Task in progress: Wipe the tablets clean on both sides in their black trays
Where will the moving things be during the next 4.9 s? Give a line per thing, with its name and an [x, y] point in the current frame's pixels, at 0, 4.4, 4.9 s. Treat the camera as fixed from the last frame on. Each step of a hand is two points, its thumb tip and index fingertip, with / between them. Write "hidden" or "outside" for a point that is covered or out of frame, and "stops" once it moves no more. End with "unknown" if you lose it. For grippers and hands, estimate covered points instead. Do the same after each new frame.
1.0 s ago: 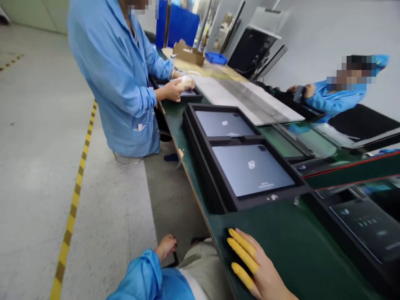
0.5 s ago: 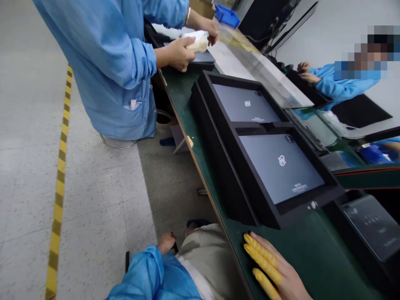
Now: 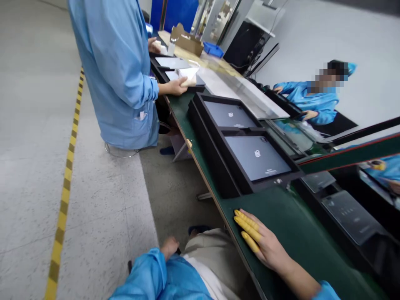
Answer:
silver-blue tablet: [351, 216] [286, 243] [313, 255]
left hand: [184, 241]/[180, 244] [299, 232]/[276, 232] unknown
right hand: [245, 231]/[236, 217] outside unknown

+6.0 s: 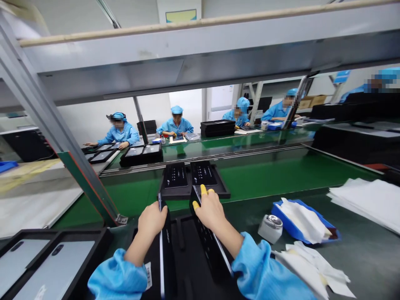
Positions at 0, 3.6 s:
silver-blue tablet: [164, 250] [154, 249]
silver-blue tablet: [209, 238] [227, 227]
left hand: [167, 205]/[161, 210] [135, 240]/[136, 239]
right hand: [197, 202]/[202, 187] [230, 218]/[227, 218]

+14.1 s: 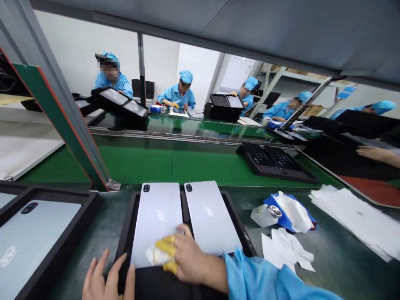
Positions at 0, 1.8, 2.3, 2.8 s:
silver-blue tablet: [211, 217] [211, 217] [206, 213] [232, 202]
crumpled white wiping cloth: [158, 254] [279, 244] [284, 250] [284, 250]
right hand: [162, 263]/[155, 243] [264, 242]/[262, 232] [184, 228]/[190, 204] [244, 216]/[233, 206]

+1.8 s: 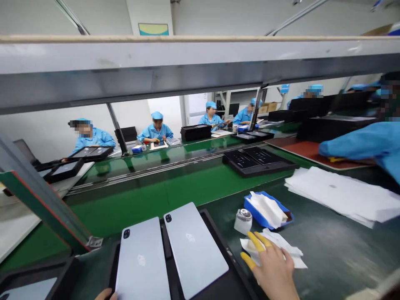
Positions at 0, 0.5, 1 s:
silver-blue tablet: [194, 247] [193, 241] [202, 220]
right hand: [245, 252]/[242, 241] [171, 267]/[172, 236] [208, 231]/[201, 223]

